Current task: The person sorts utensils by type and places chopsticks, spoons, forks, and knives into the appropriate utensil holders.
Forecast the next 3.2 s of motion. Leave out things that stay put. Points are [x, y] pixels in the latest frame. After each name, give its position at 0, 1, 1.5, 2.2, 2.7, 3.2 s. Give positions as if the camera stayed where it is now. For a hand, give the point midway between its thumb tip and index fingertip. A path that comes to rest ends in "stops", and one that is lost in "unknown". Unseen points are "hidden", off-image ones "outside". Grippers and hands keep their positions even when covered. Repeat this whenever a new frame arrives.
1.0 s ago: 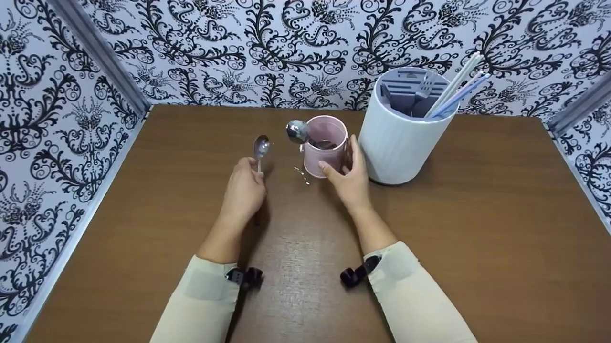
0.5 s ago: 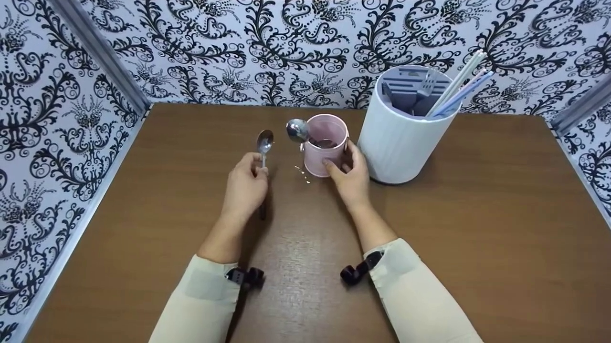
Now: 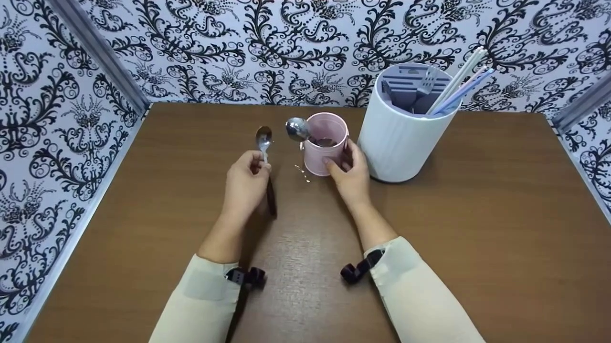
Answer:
metal spoon with dark handle: [266, 164] [295, 120] [307, 118] [317, 133] [309, 132] [308, 131]
left hand: [269, 165] [296, 120] [310, 115] [319, 131] [316, 136] [315, 137]

